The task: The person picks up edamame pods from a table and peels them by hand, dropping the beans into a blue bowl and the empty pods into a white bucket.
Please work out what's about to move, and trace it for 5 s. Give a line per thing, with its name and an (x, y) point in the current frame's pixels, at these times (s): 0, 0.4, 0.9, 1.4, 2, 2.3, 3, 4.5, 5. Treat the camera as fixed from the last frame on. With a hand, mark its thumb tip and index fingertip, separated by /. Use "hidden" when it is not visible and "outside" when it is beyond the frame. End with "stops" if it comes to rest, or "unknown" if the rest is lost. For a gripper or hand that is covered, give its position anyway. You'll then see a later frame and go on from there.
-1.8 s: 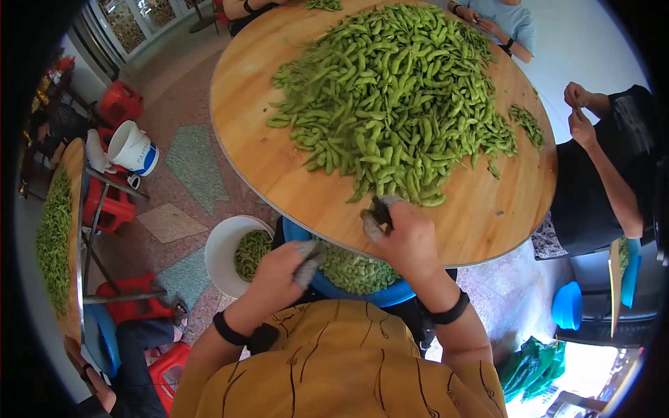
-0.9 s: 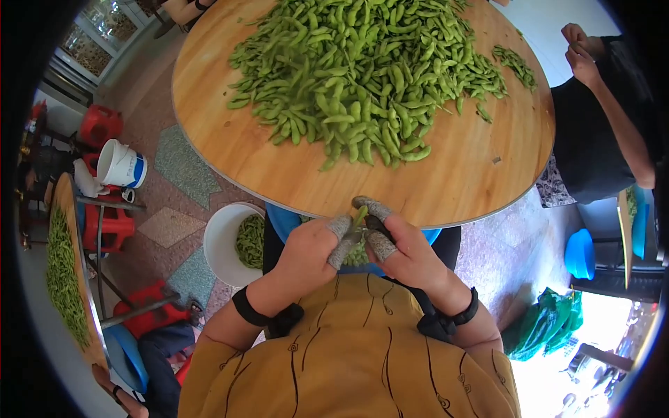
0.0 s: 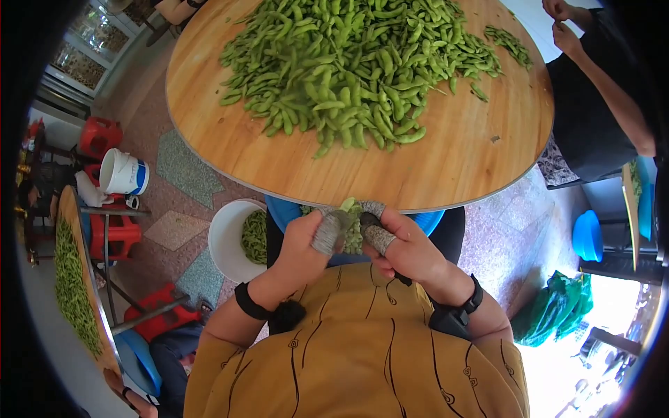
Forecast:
green edamame pod: (348, 208) (361, 226) (335, 223) (354, 246) (246, 239) hidden hidden hidden hidden
green edamame pod: (412, 137) (412, 137) (412, 137) (412, 137) (407, 138) (397, 158) (370, 186) (359, 230) (347, 244)
left hand: (345, 232)/(343, 226) (347, 253)/(351, 245) (318, 241)/(317, 237) (341, 244)/(348, 240) (247, 246)/(240, 244) (364, 206)/(363, 188) (367, 215)/(371, 206) (346, 259)/(354, 249) (333, 249)/(341, 237)
right hand: (369, 235)/(350, 218) (365, 245)/(373, 221) (379, 243)/(383, 232) (356, 233)/(350, 232) (422, 145)/(426, 130) (415, 169)/(414, 151) (387, 212)/(371, 191) (366, 250)/(369, 222) (361, 253)/(363, 236)

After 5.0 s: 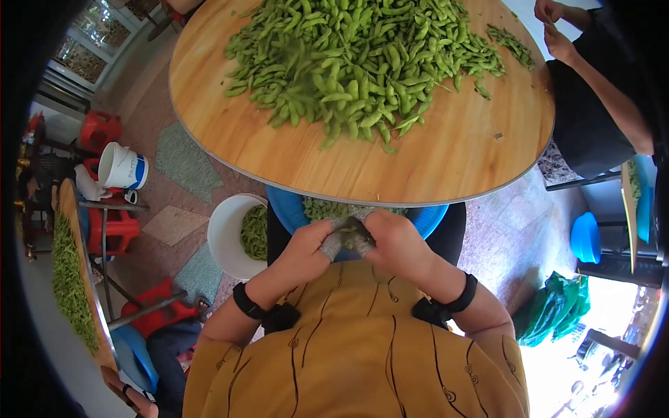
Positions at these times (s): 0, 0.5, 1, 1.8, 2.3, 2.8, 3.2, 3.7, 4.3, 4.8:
green edamame pod: hidden hidden (417, 116) (363, 200) (361, 220) (360, 211) (367, 226) (348, 224) (357, 235) (272, 230)
left hand: (338, 241)/(346, 230) (339, 236)/(346, 218) (242, 236)/(238, 216) (360, 220)/(365, 207) (353, 238)/(365, 219) (355, 228)/(355, 212) (355, 245)/(361, 235) (327, 241)/(322, 240) (355, 256)/(356, 247) (267, 237)/(260, 234)
right hand: (366, 245)/(369, 228) (378, 237)/(382, 224) (421, 118)/(433, 113) (382, 225)/(369, 193) (383, 230)/(363, 222) (374, 230)/(358, 210) (379, 226)/(377, 216) (381, 245)/(387, 232) (360, 236)/(359, 233) (386, 190)/(386, 171)

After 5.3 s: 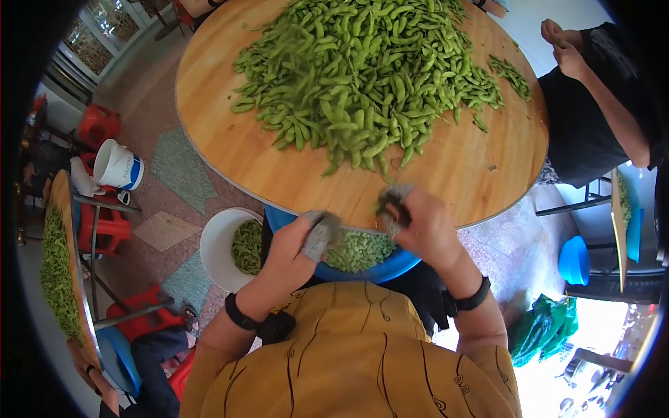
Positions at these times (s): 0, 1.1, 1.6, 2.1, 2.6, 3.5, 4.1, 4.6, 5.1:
green edamame pod: (387, 210) (358, 229) (357, 228) (366, 244) (340, 259) hidden hidden hidden hidden
green edamame pod: hidden hidden hidden hidden hidden (386, 157) (390, 191) (370, 206) (371, 243)
left hand: (332, 230)/(336, 222) (353, 245)/(352, 234) (345, 244)/(350, 230) (348, 262)/(361, 247) (328, 275)/(339, 259) (352, 235)/(357, 220) (380, 201)/(379, 192) (367, 224)/(371, 213) (358, 259)/(363, 235)
right hand: (388, 219)/(390, 197) (371, 247)/(357, 223) (369, 253)/(354, 242) (361, 261)/(374, 236) (354, 272)/(360, 253) (390, 168)/(400, 161) (398, 182)/(395, 180) (386, 236)/(376, 211) (384, 255)/(367, 243)

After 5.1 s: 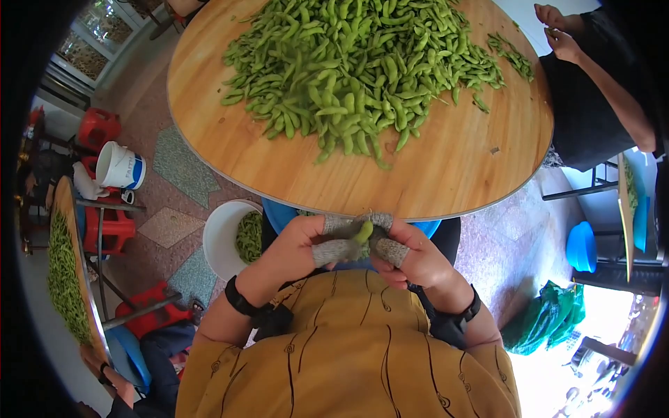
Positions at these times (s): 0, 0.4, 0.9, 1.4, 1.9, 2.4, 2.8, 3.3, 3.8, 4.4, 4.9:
green edamame pod: (364, 232) (359, 222) (360, 228) (353, 214) (348, 199) (361, 225) (359, 227) (356, 230) (357, 234) (360, 234) (357, 240)
left hand: (350, 249)/(356, 224) (350, 246)/(351, 224) (346, 236)/(362, 238) (348, 222)/(353, 222) (338, 207)/(346, 215) (347, 221)/(354, 228) (359, 233)/(361, 237) (352, 237)/(356, 237) (345, 237)/(345, 233) (356, 243)/(367, 243) (349, 234)/(349, 243)
right hand: (378, 245)/(359, 233) (376, 240)/(363, 226) (369, 232)/(364, 231) (372, 220)/(370, 200) (374, 217)/(371, 210) (376, 219)/(366, 216) (373, 221)/(368, 227) (372, 241)/(374, 233) (381, 250)/(388, 241) (372, 246)/(383, 241) (368, 249)/(380, 242)

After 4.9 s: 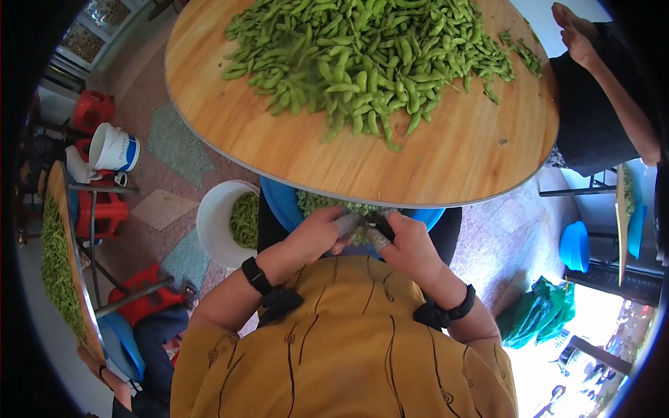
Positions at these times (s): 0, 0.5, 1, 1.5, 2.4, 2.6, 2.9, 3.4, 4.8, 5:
green edamame pod: (362, 225) (244, 196) (282, 225) hidden hidden hidden hidden hidden hidden hidden
green edamame pod: hidden hidden hidden (389, 127) (356, 187) (375, 173) (376, 174) (376, 191) (363, 240) (358, 233)
left hand: (353, 218)/(353, 227) (247, 206)/(251, 197) (259, 205)/(289, 213) (221, 226)/(221, 214) (314, 198)/(312, 179) (366, 190)/(365, 188) (370, 191)/(372, 195) (371, 205)/(372, 199) (349, 263)/(350, 255) (346, 256)/(345, 248)
right hand: (374, 234)/(385, 228) (401, 170)/(407, 156) (312, 213)/(308, 193) (399, 138)/(405, 127) (380, 184)/(374, 165) (393, 164)/(389, 144) (398, 204)/(387, 174) (391, 218)/(379, 182) (377, 252)/(383, 242) (375, 244)/(382, 237)

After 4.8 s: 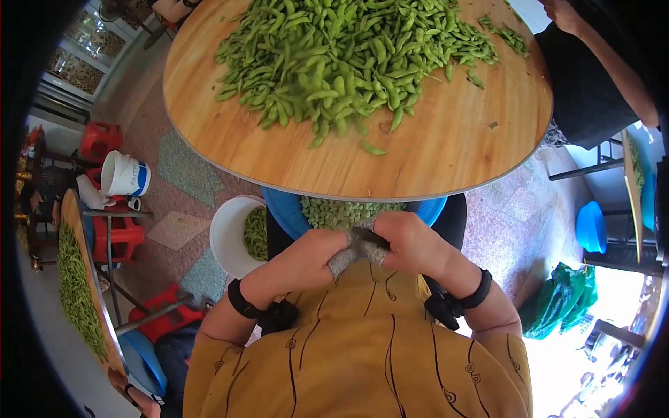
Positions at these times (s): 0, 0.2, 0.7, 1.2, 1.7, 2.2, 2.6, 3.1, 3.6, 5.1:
green edamame pod: (356, 236) (353, 230) (353, 237) (345, 205) (353, 223) (350, 230) (359, 226) (349, 229) (346, 226) (352, 234)
left hand: (345, 260)/(346, 252) (343, 253)/(341, 247) (356, 256)/(349, 250) (328, 202)/(342, 199) (268, 221)/(270, 214) (334, 232)/(346, 237) (339, 225)/(347, 235) (350, 236)/(354, 239) (343, 235)/(340, 217) (344, 238)/(343, 239)
right hand: (372, 247)/(376, 237) (370, 240)/(377, 233) (360, 244)/(360, 245) (349, 235)/(358, 223) (351, 228)/(352, 210) (352, 241)/(350, 223) (372, 233)/(370, 224) (367, 247)/(355, 238) (365, 239)/(352, 233) (370, 245)/(369, 231)

